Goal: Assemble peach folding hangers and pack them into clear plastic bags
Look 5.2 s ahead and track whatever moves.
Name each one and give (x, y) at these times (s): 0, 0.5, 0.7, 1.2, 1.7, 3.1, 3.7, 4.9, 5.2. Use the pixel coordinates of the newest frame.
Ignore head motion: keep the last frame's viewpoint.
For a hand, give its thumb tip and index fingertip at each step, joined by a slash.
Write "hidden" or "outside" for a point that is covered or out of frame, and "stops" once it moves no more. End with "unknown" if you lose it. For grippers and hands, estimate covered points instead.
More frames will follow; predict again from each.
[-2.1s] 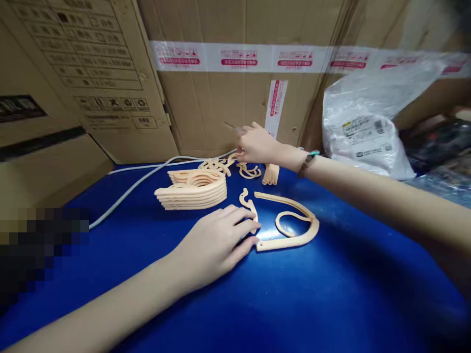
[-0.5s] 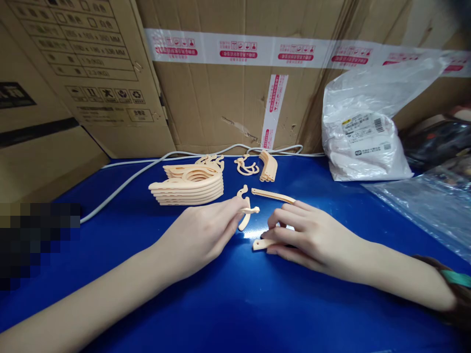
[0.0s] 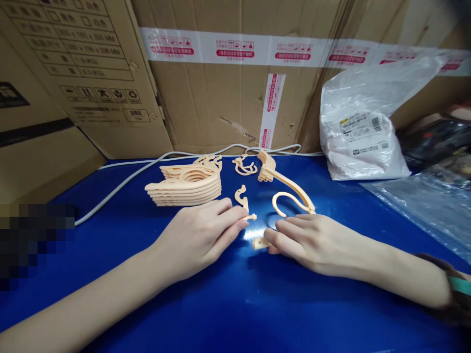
peach folding hanger body: (294, 204) (293, 207) (291, 206) (291, 206) (288, 207) (284, 208) stops
peach hanger extension piece: (244, 219) (240, 223) (235, 226) (243, 232) (243, 235) (242, 234) (239, 236) (245, 234) (244, 231)
left hand: (243, 222)/(246, 219) (242, 224)/(242, 226) (241, 227)/(232, 239) (243, 232)/(237, 248) (247, 241)/(231, 243) (248, 236)/(232, 239) (245, 234)/(229, 239) (245, 235)/(232, 243) (246, 231)/(232, 240)
right hand: (272, 247)/(263, 238) (271, 242)/(269, 237) (270, 239)/(262, 234) (269, 241)/(254, 229) (266, 241)/(262, 237) (264, 238)/(256, 231) (263, 237)/(256, 232) (264, 238)/(258, 233) (263, 236)/(264, 236)

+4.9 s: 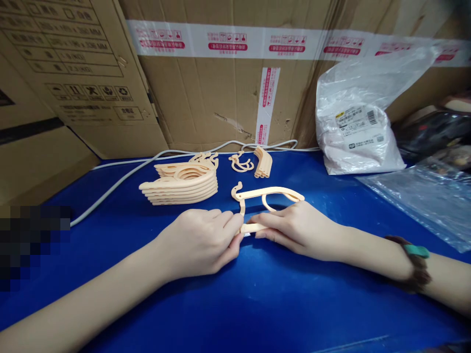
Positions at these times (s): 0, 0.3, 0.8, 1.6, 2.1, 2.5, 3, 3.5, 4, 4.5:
peach folding hanger body: (279, 204) (279, 203) (265, 201) (272, 209) (276, 221) (277, 221) (276, 222) (276, 222) (271, 226) (265, 225)
peach hanger extension piece: (240, 230) (239, 228) (227, 223) (226, 236) (225, 261) (233, 243) (249, 249) (251, 248) (250, 243) (249, 229)
left hand: (240, 231)/(228, 239) (241, 228)/(227, 236) (232, 221)/(222, 228) (231, 233)/(222, 242) (226, 260)/(238, 251) (233, 240)/(250, 231) (238, 237)/(257, 226) (244, 245)/(250, 233) (244, 253)/(249, 235) (239, 230)/(244, 230)
right hand: (259, 234)/(254, 229) (258, 232)/(260, 232) (271, 212)/(264, 209) (274, 200)/(269, 200) (274, 200)/(267, 201) (274, 198)/(265, 197) (273, 199)/(267, 198) (273, 199)/(266, 199) (276, 213)/(263, 214) (276, 223)/(263, 224)

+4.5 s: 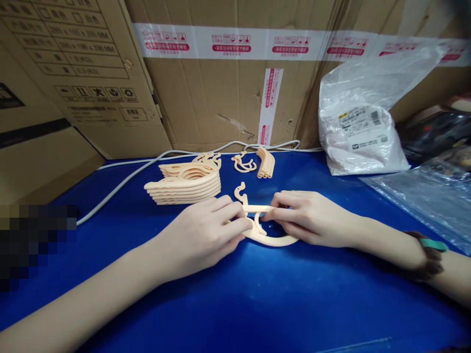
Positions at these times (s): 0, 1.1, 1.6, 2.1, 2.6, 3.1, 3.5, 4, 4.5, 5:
peach folding hanger body: (269, 225) (230, 255) (223, 235) (223, 229) (241, 228) (227, 219) (228, 216) (231, 215) stops
peach hanger extension piece: (253, 228) (241, 222) (236, 214) (237, 206) hidden hidden hidden hidden hidden hidden
peach hanger extension piece: (244, 200) (246, 199) (264, 203) (266, 198) (276, 207) (278, 206) (281, 196) (274, 208) (277, 212) (276, 215)
left hand: (243, 230)/(248, 230) (222, 234)/(224, 233) (215, 215)/(219, 220) (216, 208)/(218, 216) (244, 227)/(243, 220) (254, 243)/(248, 240) (252, 230)/(243, 235) (249, 226)/(245, 228) (249, 227)/(249, 226) (252, 231)/(254, 224)
right hand: (280, 223)/(266, 224) (263, 244)/(250, 214) (270, 216)/(259, 202) (269, 238)/(267, 231) (273, 210)/(268, 204) (275, 209)/(275, 212) (280, 200)/(285, 207) (273, 214)/(269, 220) (270, 223)/(270, 220) (271, 223)/(272, 224)

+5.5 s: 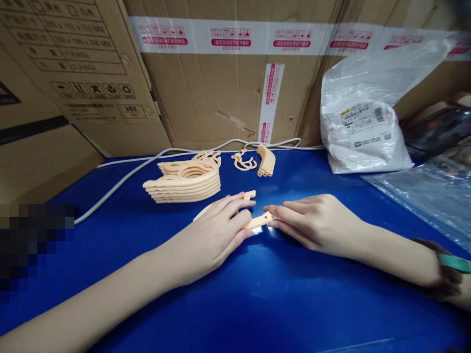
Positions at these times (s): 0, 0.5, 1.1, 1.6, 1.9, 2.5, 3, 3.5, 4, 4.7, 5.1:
peach folding hanger body: (233, 215) (233, 215) (231, 214) (231, 215) (232, 216) (232, 219) (232, 219) (235, 237) (238, 228) (238, 241) (237, 234)
peach hanger extension piece: (274, 217) (272, 219) (274, 212) (273, 218) (278, 222) (280, 228) (282, 230) (299, 261) (287, 222) (268, 263) (265, 245)
left hand: (251, 231)/(253, 227) (252, 230)/(254, 229) (251, 228)/(254, 223) (251, 230)/(252, 229) (252, 233)/(251, 235) (253, 237)/(250, 238) (253, 236)/(250, 241) (240, 222)/(254, 210) (238, 221)/(253, 198) (244, 219)/(254, 203) (241, 225)/(255, 203)
right hand: (274, 225)/(271, 218) (273, 227)/(269, 217) (270, 221)/(269, 223) (273, 224)/(269, 215) (274, 225)/(283, 226) (270, 232)/(291, 229) (272, 231)/(294, 230) (283, 286)/(299, 258) (279, 250)/(277, 220) (274, 292)/(267, 275) (280, 264)/(256, 259)

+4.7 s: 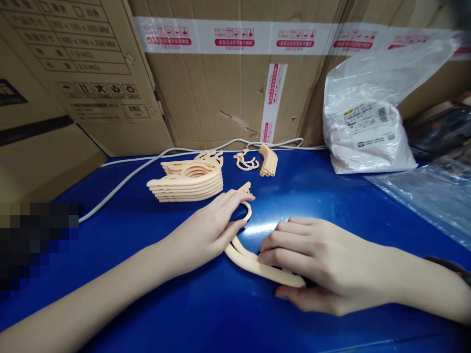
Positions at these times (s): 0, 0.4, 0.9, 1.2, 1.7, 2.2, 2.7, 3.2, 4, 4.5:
peach folding hanger body: (241, 240) (241, 234) (247, 230) (251, 235) (273, 239) (266, 230) (264, 212) (261, 212) (185, 165) (188, 166)
peach hanger extension piece: hidden hidden hidden hidden (262, 213) (247, 215) (242, 202) (240, 201) hidden hidden
peach hanger extension piece: (272, 262) (269, 244) (265, 226) (264, 227) (248, 226) (243, 232) (242, 222) (239, 221) hidden hidden
left hand: (247, 218)/(258, 203) (245, 224)/(258, 203) (245, 225)/(261, 208) (236, 216)/(260, 210) (246, 243)/(264, 207) (255, 251)/(261, 204) (253, 240)/(254, 192) (248, 232)/(253, 190) (177, 175)/(178, 145) (181, 175)/(182, 149)
right hand: (279, 291)/(270, 274) (284, 263)/(260, 258) (282, 232)/(268, 234) (283, 223)/(271, 227) (275, 234)/(273, 223) (281, 208)/(285, 206) (280, 210)/(291, 218) (279, 206)/(281, 219) (277, 238)/(257, 211) (277, 238)/(258, 210)

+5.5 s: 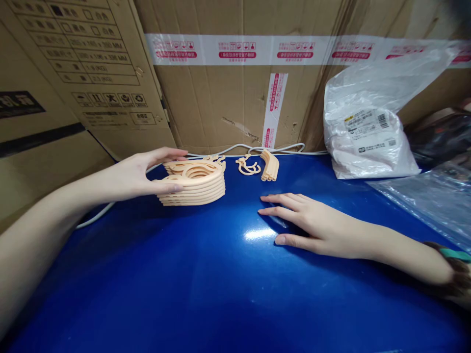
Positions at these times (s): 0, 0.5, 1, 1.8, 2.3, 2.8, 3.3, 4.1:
peach hanger hook: hidden hidden hidden hidden (246, 162) (246, 162) (244, 161) (271, 216)
left hand: (187, 181)/(188, 156) (188, 184)/(188, 157) (189, 183)/(188, 158) (244, 221)/(253, 180) (256, 244)/(256, 209) (255, 245)/(255, 210) (255, 243)/(255, 210) (256, 231)/(263, 206)
right hand: (278, 244)/(258, 215) (277, 244)/(259, 214) (277, 243)/(259, 214) (277, 241)/(260, 211) (280, 210)/(271, 198) (266, 159)/(265, 158) (243, 168)/(252, 167) (278, 219)/(278, 223)

